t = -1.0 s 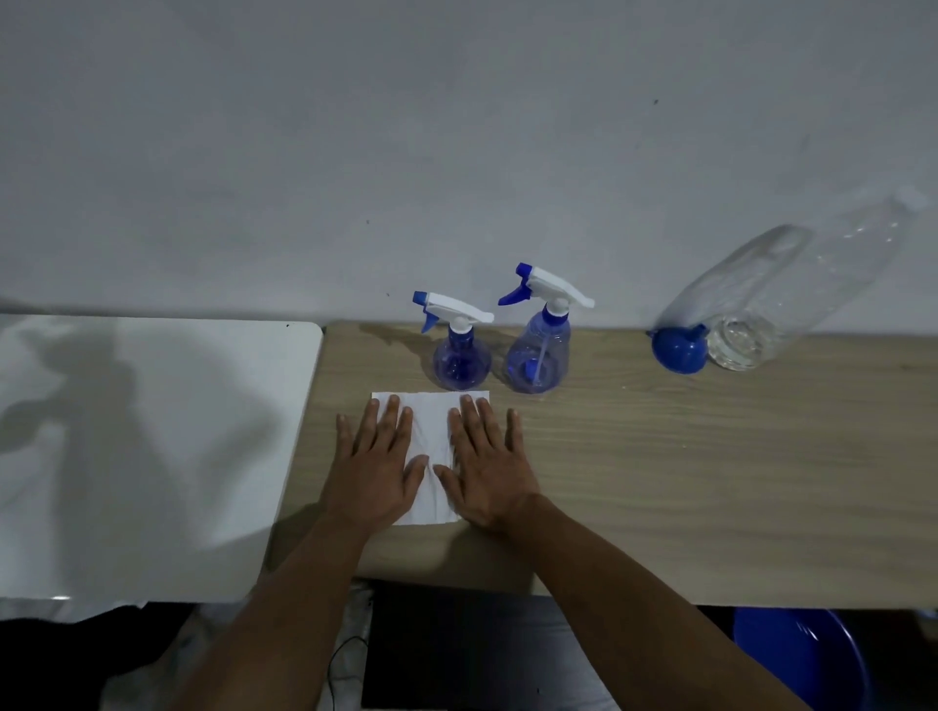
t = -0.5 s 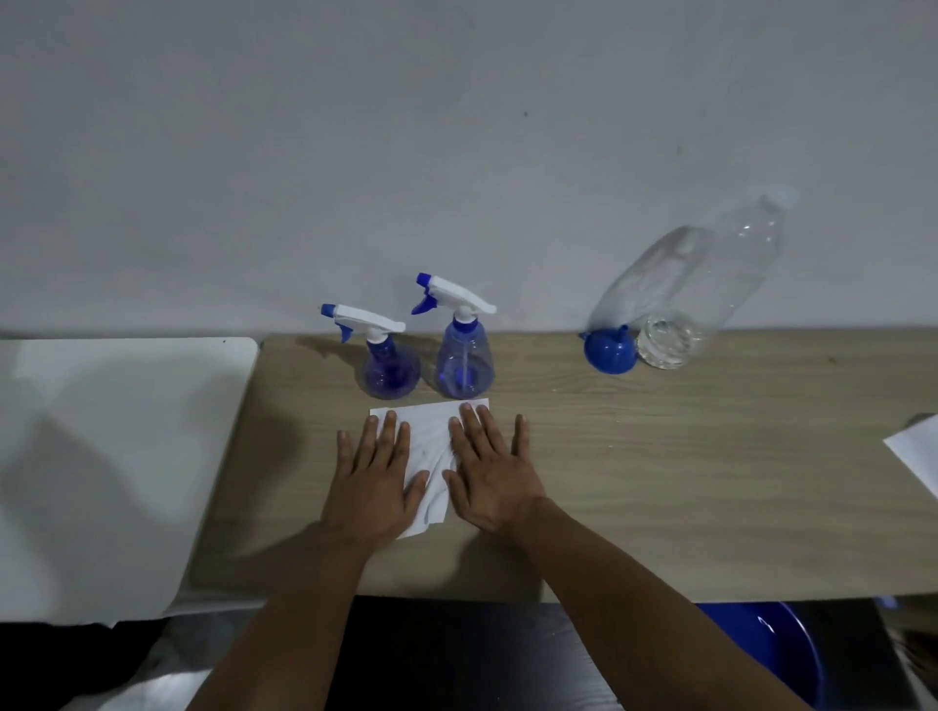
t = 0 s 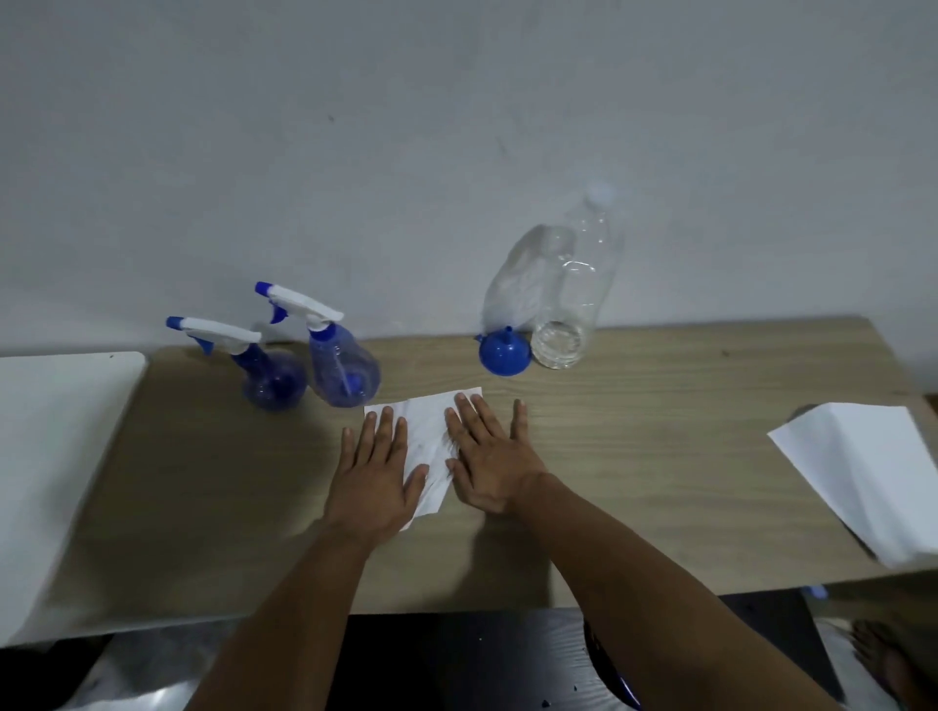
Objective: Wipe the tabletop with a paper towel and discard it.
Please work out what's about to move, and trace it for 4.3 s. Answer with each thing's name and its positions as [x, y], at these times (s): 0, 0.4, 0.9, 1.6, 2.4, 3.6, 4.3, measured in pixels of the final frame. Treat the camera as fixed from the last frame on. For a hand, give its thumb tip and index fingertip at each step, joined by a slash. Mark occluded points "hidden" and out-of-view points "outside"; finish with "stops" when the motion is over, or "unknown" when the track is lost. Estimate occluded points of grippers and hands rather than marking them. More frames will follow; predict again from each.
white paper towel: [428, 452] [523, 428] [619, 435] [623, 446] [580, 498] [142, 490] [200, 572]
left hand: [419, 462]/[397, 424] [517, 449]/[496, 406] [608, 444]/[591, 403] [616, 450]/[603, 408] [568, 513]/[559, 459] [109, 498]/[128, 457] [177, 593]/[183, 545]
right hand: [450, 458]/[451, 407] [556, 445]/[553, 398] [661, 444]/[651, 404] [640, 445]/[638, 411] [594, 513]/[615, 471] [161, 477]/[169, 450] [210, 618]/[227, 544]

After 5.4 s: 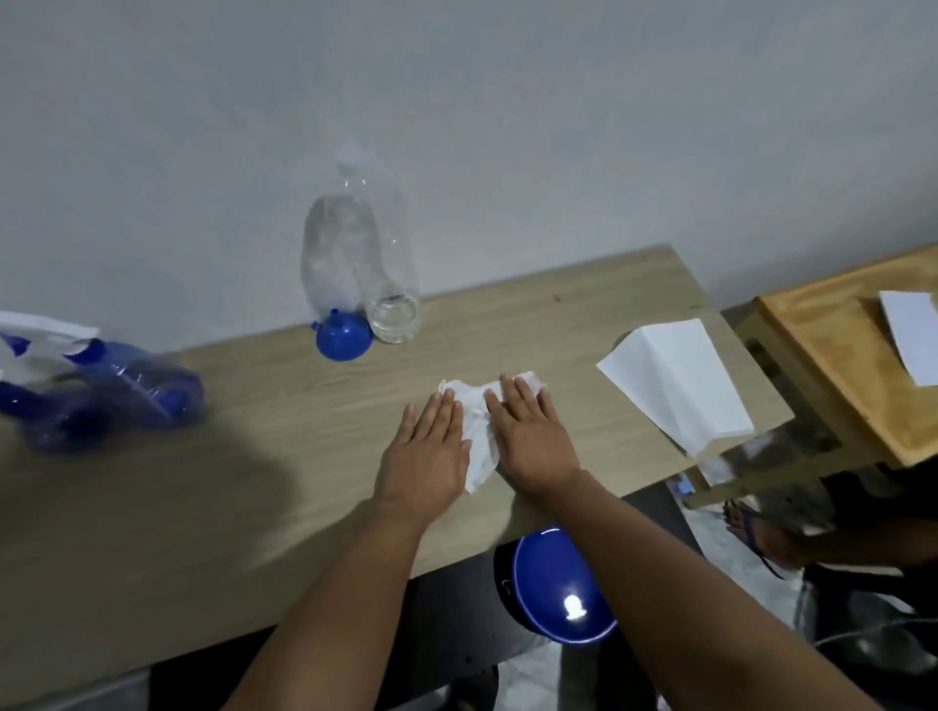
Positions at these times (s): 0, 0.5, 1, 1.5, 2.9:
white paper towel: [481, 428] [463, 368] [461, 436] [425, 576] outside
left hand: [463, 440]/[451, 405] [455, 382]/[438, 349] [436, 461]/[437, 421] [385, 601]/[409, 569] outside
right hand: [496, 426]/[492, 392] [471, 372]/[474, 339] [478, 463]/[484, 419] [460, 627]/[442, 594] outside

